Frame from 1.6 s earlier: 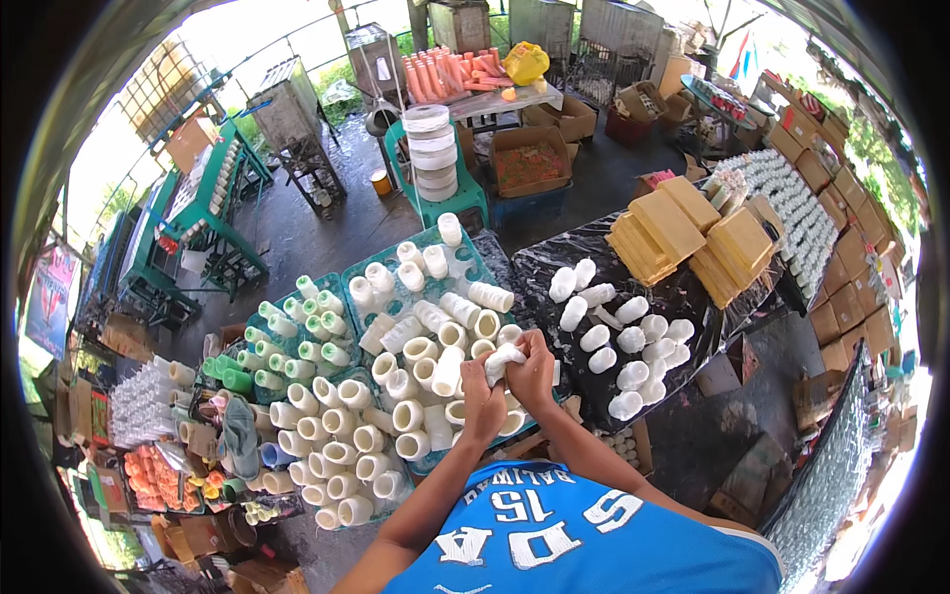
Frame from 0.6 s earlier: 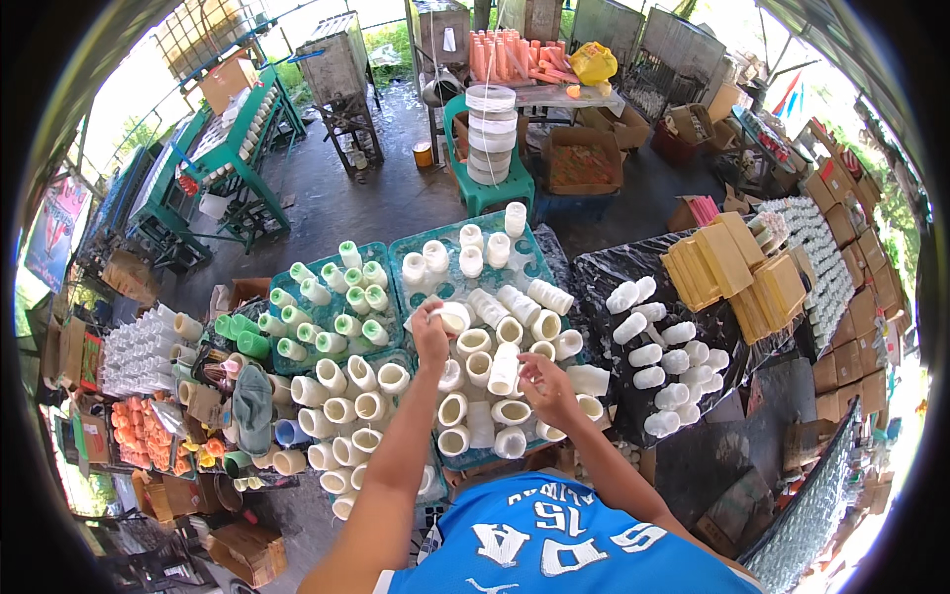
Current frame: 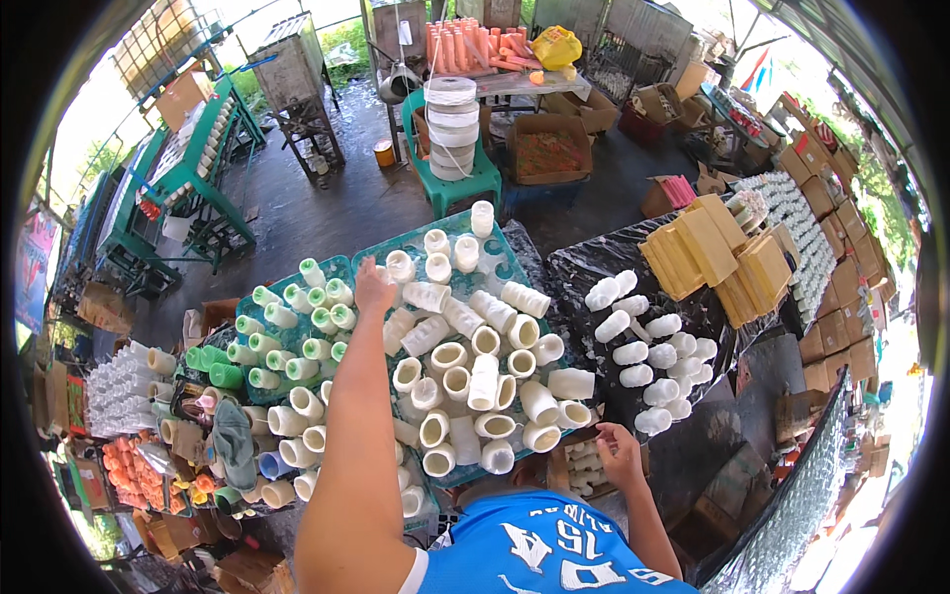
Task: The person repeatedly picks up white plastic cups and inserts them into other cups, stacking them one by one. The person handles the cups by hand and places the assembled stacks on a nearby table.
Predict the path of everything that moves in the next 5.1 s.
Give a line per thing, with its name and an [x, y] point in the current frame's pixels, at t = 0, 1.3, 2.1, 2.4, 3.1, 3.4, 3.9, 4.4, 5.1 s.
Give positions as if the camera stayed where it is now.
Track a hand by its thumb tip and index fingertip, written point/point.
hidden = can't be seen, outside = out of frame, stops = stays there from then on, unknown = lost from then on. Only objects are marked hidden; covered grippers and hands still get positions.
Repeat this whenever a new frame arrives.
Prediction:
white ribbed cup-shaped mold: [380, 278] [483, 398] [475, 398] [493, 389] [497, 401] [488, 395] [475, 411] [486, 401] [490, 396]
left hand: [391, 283]/[372, 259] [460, 390]/[477, 368] [449, 382]/[471, 367] [477, 392]/[470, 362] [457, 391]/[476, 367] [451, 386]/[468, 377] [458, 399]/[468, 389] [468, 393]/[476, 374] [472, 397]/[472, 371]
right hand: [601, 442]/[600, 429] [493, 376]/[475, 382] [489, 375]/[480, 367] [509, 380]/[490, 358] [530, 382]/[508, 360] [523, 381]/[507, 385] [498, 391]/[501, 399] [492, 379]/[489, 380] [504, 390]/[498, 359]

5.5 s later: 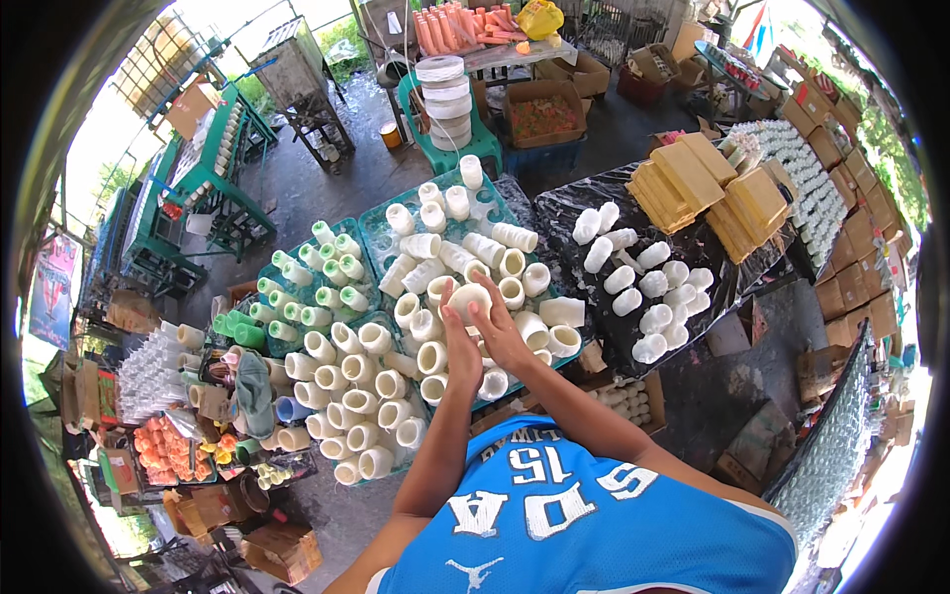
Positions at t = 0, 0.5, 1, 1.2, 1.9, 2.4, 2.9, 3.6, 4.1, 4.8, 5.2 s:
white ribbed cup-shaped mold: [469, 303] [469, 302] [471, 313] [467, 314] [474, 311] [453, 308] [466, 313] [472, 315] [466, 326] [482, 296] [479, 307]
white molded candle: hidden hidden hidden hidden hidden hidden hidden hidden hidden [485, 298] [484, 322]
left hand: [441, 307]/[449, 283] [431, 303]/[444, 289] [451, 305]/[469, 294] [455, 299]/[475, 286] [438, 299]/[461, 283] [439, 301]/[449, 282] [431, 311]/[456, 289] [438, 307]/[456, 293] [441, 312]/[466, 299] [457, 301]/[469, 277] [446, 309]/[460, 291]
right hand: [481, 299]/[474, 275] [501, 286]/[480, 272] [497, 298]/[485, 294] [500, 289]/[486, 282] [485, 274]/[469, 289] [472, 293]/[464, 280] [485, 299]/[471, 284] [498, 299]/[476, 293] [494, 302]/[476, 303] [506, 289]/[487, 270] [508, 293]/[487, 296]

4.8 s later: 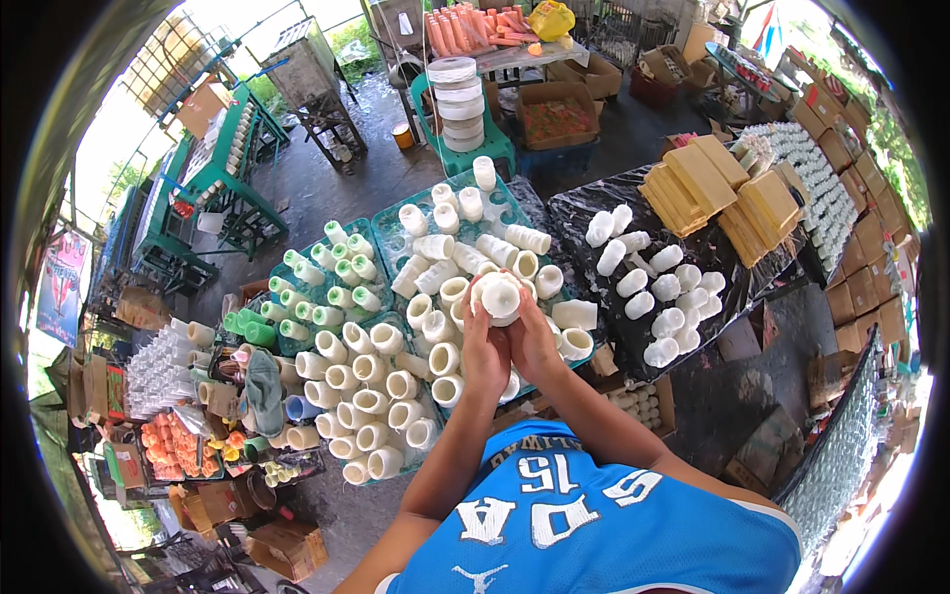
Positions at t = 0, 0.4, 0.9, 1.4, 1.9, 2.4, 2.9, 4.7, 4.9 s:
white ribbed cup-shaped mold: [497, 297] [493, 308] [514, 302] [526, 328] [509, 298] [500, 289] [493, 316] [510, 345] [497, 325]
white molded candle: [500, 300] [498, 324] [515, 332] [516, 364] [510, 335] [496, 330] [490, 361] [512, 391] [504, 372]
left hand: [473, 302]/[485, 278] [460, 309]/[475, 292] [478, 300]/[500, 284] [485, 302]/[520, 297] [487, 310]/[498, 278] [457, 294]/[489, 272] [455, 304]/[489, 297] [469, 300]/[491, 330] [450, 297]/[482, 309]
right hand: [521, 291]/[503, 271] [523, 295]/[502, 297] [545, 286]/[523, 285] [569, 263]/[554, 293] [520, 295]/[514, 267] [522, 293]/[517, 269] [518, 294]/[503, 294] [534, 276]/[519, 325] [525, 282]/[501, 313]

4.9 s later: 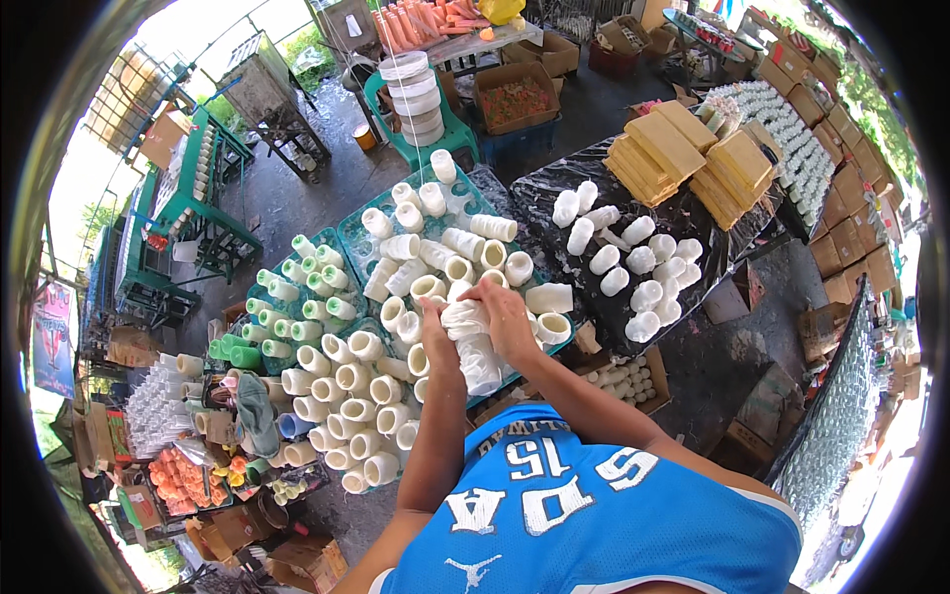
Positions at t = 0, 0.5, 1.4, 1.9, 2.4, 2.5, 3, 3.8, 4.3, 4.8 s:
white ribbed cup-shaped mold: [466, 321] [480, 343] [471, 310] [470, 314] [468, 318] [468, 317] [448, 326] [424, 292] [440, 306] [573, 287]
white molded candle: [479, 367] [504, 388] [498, 353] [489, 360] [489, 363] [490, 362] [475, 367] [592, 329] [700, 300] [677, 297]
left hand: [418, 297]/[451, 305] [433, 313]/[469, 327] [474, 321]/[456, 290] [455, 306]/[457, 288] [444, 295]/[463, 295] [445, 295]/[465, 294] [433, 298]/[447, 297] [408, 287]/[419, 279] [424, 293]/[452, 286] [533, 266]/[577, 266]
right hand: [486, 275]/[468, 308] [479, 270]/[488, 323] [477, 343]/[469, 310] [464, 345]/[470, 308] [463, 351]/[469, 316] [467, 355]/[471, 314] [463, 364]/[482, 313] [583, 317]/[569, 313] [690, 294]/[708, 294] [669, 297]/[684, 291]

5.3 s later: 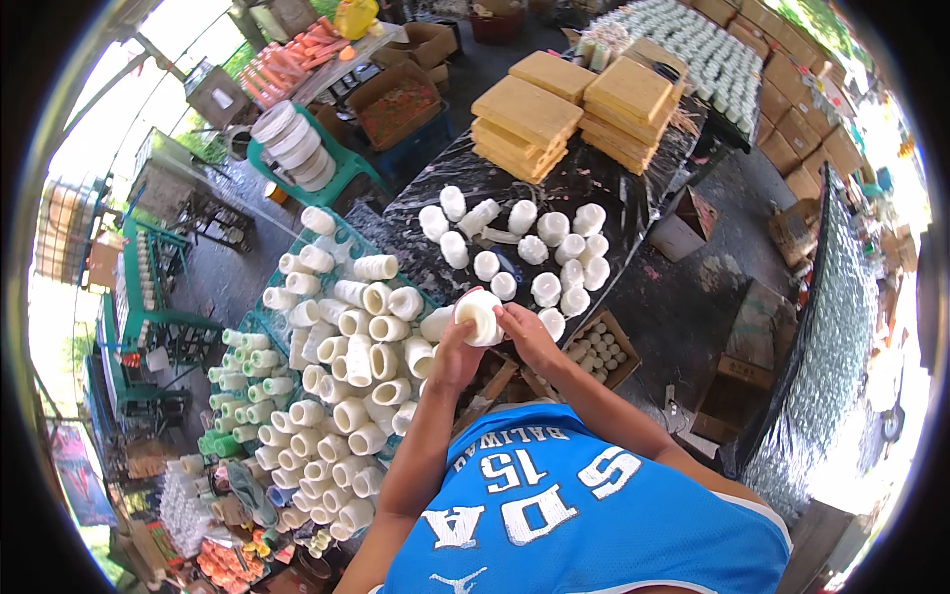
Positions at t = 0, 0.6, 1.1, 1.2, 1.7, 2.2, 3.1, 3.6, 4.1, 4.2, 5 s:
white ribbed cup-shaped mold: [478, 318] [386, 380] [360, 378] [359, 377] [349, 356] [350, 281] [342, 270] stops
white ribbed cup-shaped mold: [301, 284] [301, 284] [301, 284] [301, 284] [301, 284] [301, 284] [304, 276] [290, 316] [331, 366] [341, 354] [353, 378]
left hand: [467, 321]/[481, 291] [392, 367]/[366, 363] [380, 385]/[366, 385] [377, 386]/[364, 379] [378, 364]/[354, 344] [363, 383]/[360, 366] [339, 445]/[340, 434] [324, 412]/[322, 403] [329, 362]/[331, 350] [339, 357]/[333, 346] [333, 377]/[350, 359]
right hand: [493, 311]/[497, 323] [385, 409]/[395, 383] [372, 385]/[371, 378] [370, 389]/[366, 380] [374, 386]/[343, 354] [357, 286]/[350, 270] [301, 291]/[309, 265] [306, 322]/[296, 295] [327, 348]/[324, 344] [345, 334]/[339, 338] [365, 354]/[357, 356]

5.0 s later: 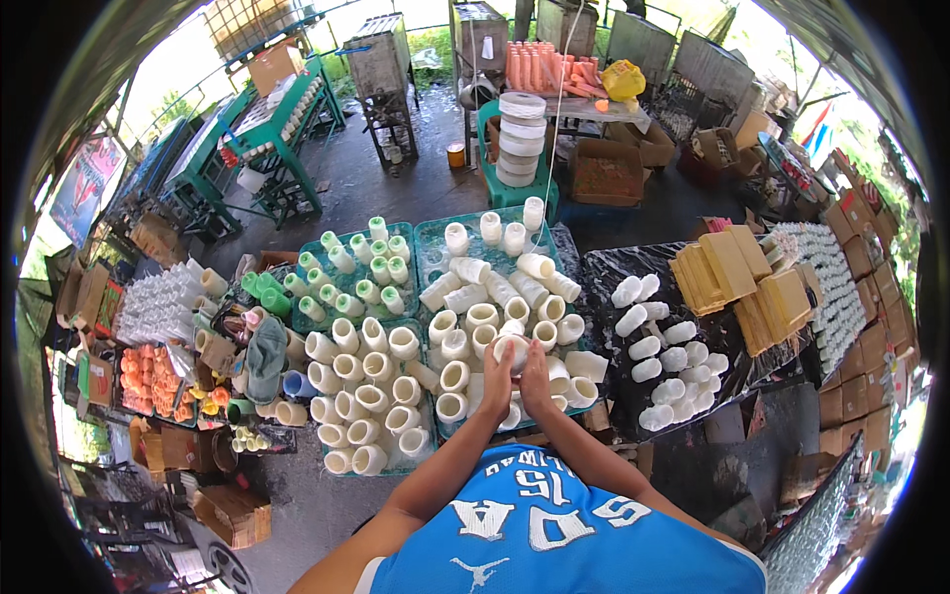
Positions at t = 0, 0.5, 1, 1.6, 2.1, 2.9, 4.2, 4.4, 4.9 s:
white ribbed cup-shaped mold: [512, 352] [507, 353] [516, 369] [519, 362] [512, 374] [503, 363] [503, 370] [503, 365] [511, 366]
left hand: [500, 339]/[509, 335] [483, 340]/[502, 330] [488, 351]/[500, 350] [495, 348]/[510, 342] [490, 357]/[514, 355] [482, 356]/[501, 345] [472, 353]/[485, 356] [468, 351]/[485, 350] [476, 354]/[489, 354]
right hand: [534, 342]/[514, 337] [519, 343]/[509, 330] [538, 359]/[530, 363] [522, 354]/[514, 340] [518, 348]/[516, 335] [516, 348]/[503, 341] [523, 361]/[509, 371] [529, 356]/[516, 362] [530, 354]/[521, 365]

